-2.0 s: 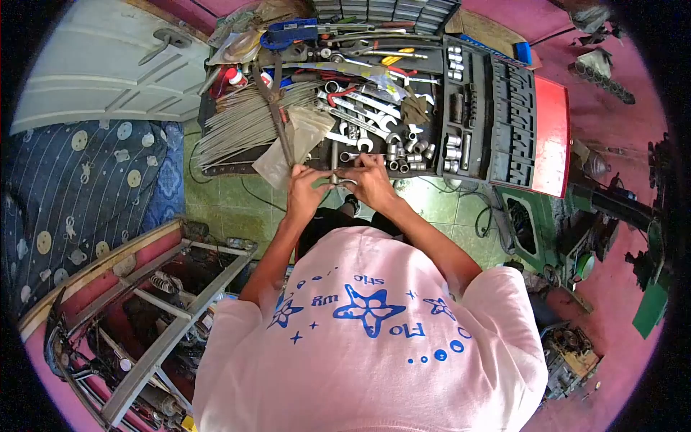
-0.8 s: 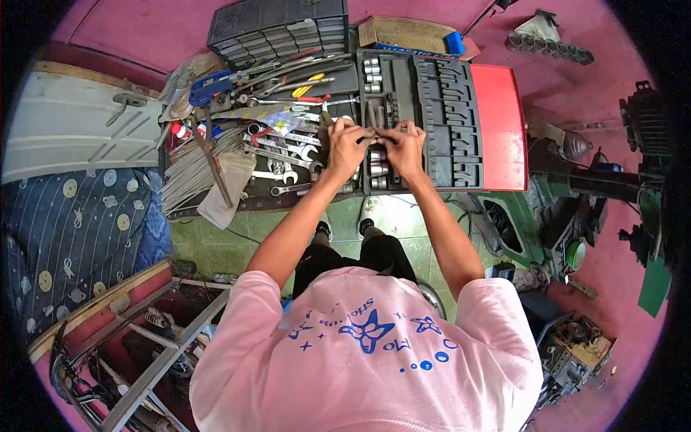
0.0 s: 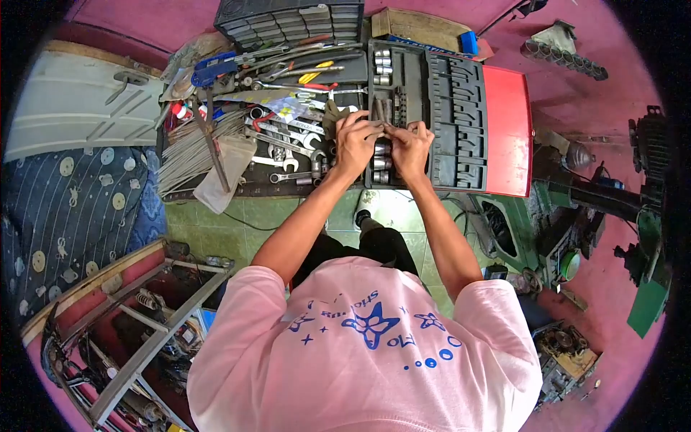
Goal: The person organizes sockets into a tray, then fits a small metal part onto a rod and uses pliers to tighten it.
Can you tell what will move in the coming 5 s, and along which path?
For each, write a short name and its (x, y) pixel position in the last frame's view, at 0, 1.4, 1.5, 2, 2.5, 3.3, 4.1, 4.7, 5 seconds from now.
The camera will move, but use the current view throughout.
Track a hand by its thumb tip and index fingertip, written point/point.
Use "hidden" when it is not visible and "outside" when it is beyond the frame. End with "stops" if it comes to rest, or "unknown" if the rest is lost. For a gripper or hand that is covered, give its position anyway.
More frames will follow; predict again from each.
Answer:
small chrome socket: hidden hidden hidden (321, 164) (318, 163) (395, 171) (410, 177) stops
left hand: (377, 133)/(380, 129) (280, 160)/(283, 153) (294, 154)/(296, 147) (313, 175)/(314, 163) (308, 181)/(312, 167) (390, 185)/(394, 169) (402, 184)/(409, 174) (388, 182)/(390, 175) (340, 187)/(339, 181)
right hand: (394, 138)/(386, 127) (302, 155)/(297, 148) (317, 144)/(313, 137) (335, 174)/(330, 163) (324, 181)/(319, 171) (404, 185)/(402, 172) (417, 186)/(414, 178) (399, 184)/(397, 179) (357, 185)/(354, 180)

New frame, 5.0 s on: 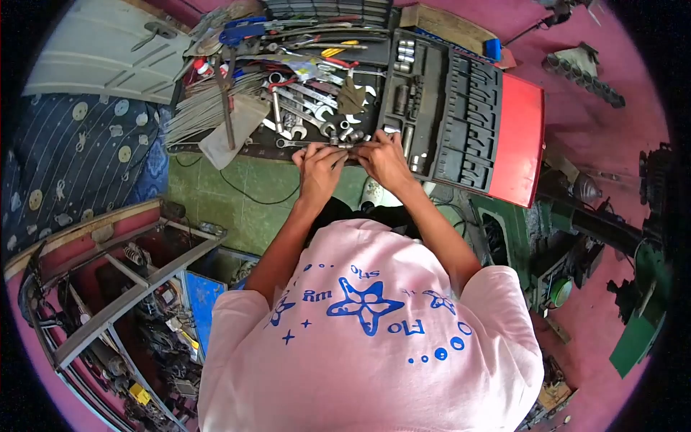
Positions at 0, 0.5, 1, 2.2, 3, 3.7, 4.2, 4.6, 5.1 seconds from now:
small chrome socket: hidden hidden (344, 148) (415, 153) (424, 165) stops
small chrome socket: hidden hidden hidden hidden hidden hidden hidden (356, 138) (400, 135)
left hand: (344, 159)/(344, 153) (336, 158)/(340, 154) (332, 148)/(341, 148) (405, 160)/(408, 152) (415, 170)/(417, 165) (382, 155)/(386, 149) (346, 146)/(352, 137) (347, 149)/(353, 137) (389, 140)/(392, 131)
right hand: (361, 160)/(359, 156) (351, 159)/(351, 152) (344, 157)/(352, 150) (419, 169)/(420, 153) (431, 173)/(429, 168) (397, 156)/(393, 149) (359, 150)/(358, 140) (361, 154)/(360, 142) (404, 150)/(403, 134)

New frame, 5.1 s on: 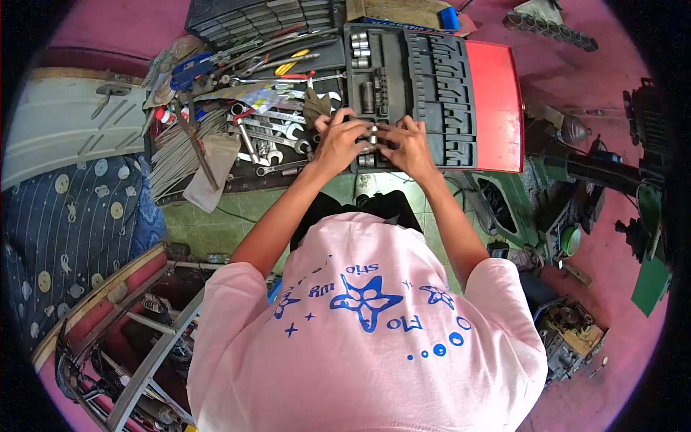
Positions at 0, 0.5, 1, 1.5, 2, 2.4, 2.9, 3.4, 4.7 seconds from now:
small chrome socket: (374, 136) (405, 142) stops
small chrome socket: hidden hidden hidden hidden hidden (338, 145) (361, 140) (395, 137) (396, 144)
left hand: (364, 143)/(365, 134) (397, 150)/(398, 141) (396, 147)/(398, 142) (354, 146)/(358, 142) (331, 158)/(335, 152) (330, 156)/(331, 151) (352, 150)/(352, 144) (387, 146)/(389, 139) (328, 139)/(330, 134)
right hand: (382, 149)/(377, 134) (416, 151)/(408, 140) (413, 147)/(409, 142) (373, 151)/(367, 146) (348, 158)/(347, 155) (345, 157)/(346, 157) (369, 156)/(366, 145) (405, 152)/(400, 138) (343, 144)/(340, 137)

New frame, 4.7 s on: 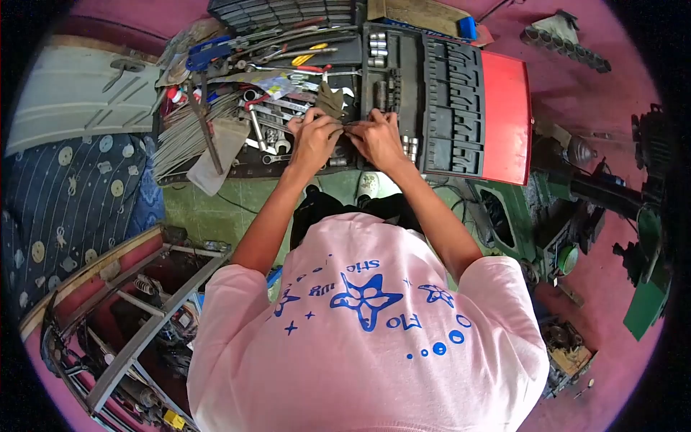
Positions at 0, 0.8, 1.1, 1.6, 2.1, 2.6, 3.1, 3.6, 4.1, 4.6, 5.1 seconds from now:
small chrome socket: hidden (324, 140) (328, 136) (394, 121) (406, 123) (405, 131) stops
small chrome socket: hidden hidden hidden hidden hidden hidden hidden hidden (333, 139) (347, 138) (410, 125)
left hand: (338, 133)/(340, 128) (317, 145)/(316, 139) (322, 147)/(319, 141) (387, 131)/(385, 125) (399, 135)/(398, 131) (389, 130)/(398, 130) (371, 132)/(374, 129) (324, 144)/(326, 140) (320, 144)/(327, 140) (334, 147)/(339, 137) (403, 136)/(406, 127)
right hand: (352, 139)/(350, 133) (335, 143)/(332, 138) (337, 144)/(334, 135) (403, 131)/(400, 124) (415, 136)/(413, 130) (414, 133)/(411, 127) (388, 133)/(387, 128) (338, 150)/(340, 144) (332, 149)/(337, 143) (351, 153)/(352, 138) (417, 139)/(416, 123)

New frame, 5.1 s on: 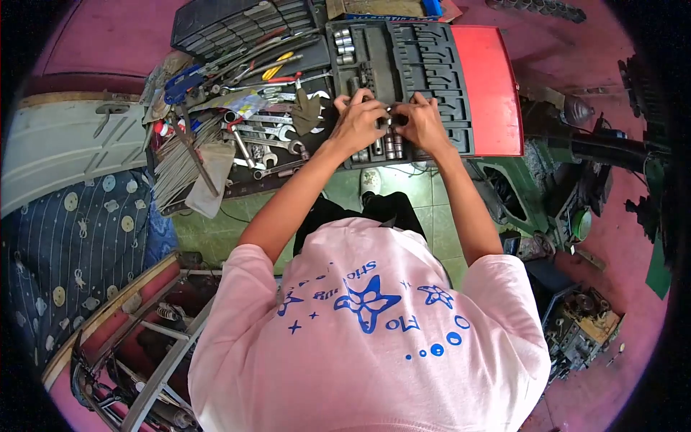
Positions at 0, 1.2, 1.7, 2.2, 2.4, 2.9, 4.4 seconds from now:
small chrome socket: hidden hidden hidden (306, 155) (305, 156) (307, 156) (392, 102)
left hand: (383, 128)/(385, 119) (381, 130)/(383, 126) (318, 149)/(320, 145) (300, 164)/(302, 157) (300, 163)/(300, 156) (303, 166)/(300, 155) (386, 113)/(387, 108)
right hand: (399, 128)/(394, 113) (400, 126)/(395, 119) (332, 146)/(332, 141) (315, 161)/(309, 153) (316, 160)/(310, 152) (319, 163)/(314, 152) (400, 108)/(396, 102)

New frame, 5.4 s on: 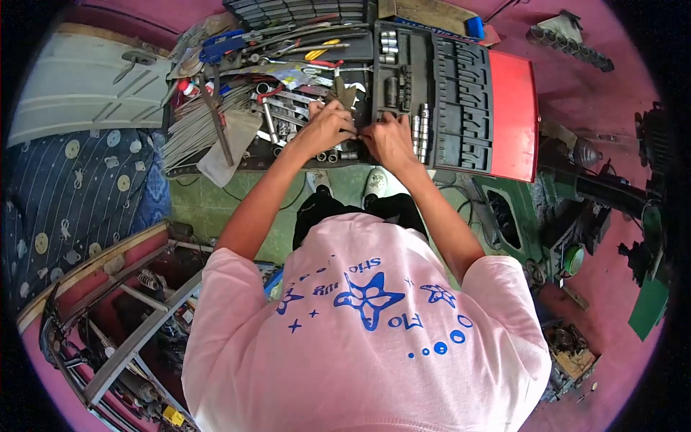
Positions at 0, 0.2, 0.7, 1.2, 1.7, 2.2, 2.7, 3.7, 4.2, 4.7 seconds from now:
small chrome socket: hidden hidden hidden (345, 149) (348, 148) (364, 129) (429, 90) (426, 98) stops
left hand: (349, 139)/(352, 136) (339, 152)/(342, 147) (339, 155)/(343, 151) (338, 151)/(339, 148) (337, 151)/(340, 147) (356, 138)/(359, 126) (425, 98)/(427, 86) (416, 92)/(416, 85) (338, 142)/(338, 138) (330, 161)/(329, 156)
right hand: (366, 139)/(367, 139) (355, 150)/(355, 149) (353, 158)/(354, 162) (351, 157)/(351, 149) (359, 153)/(353, 147) (374, 140)/(368, 124) (433, 98)/(433, 84) (432, 95)/(429, 88) (354, 143)/(353, 140) (343, 163)/(344, 159)

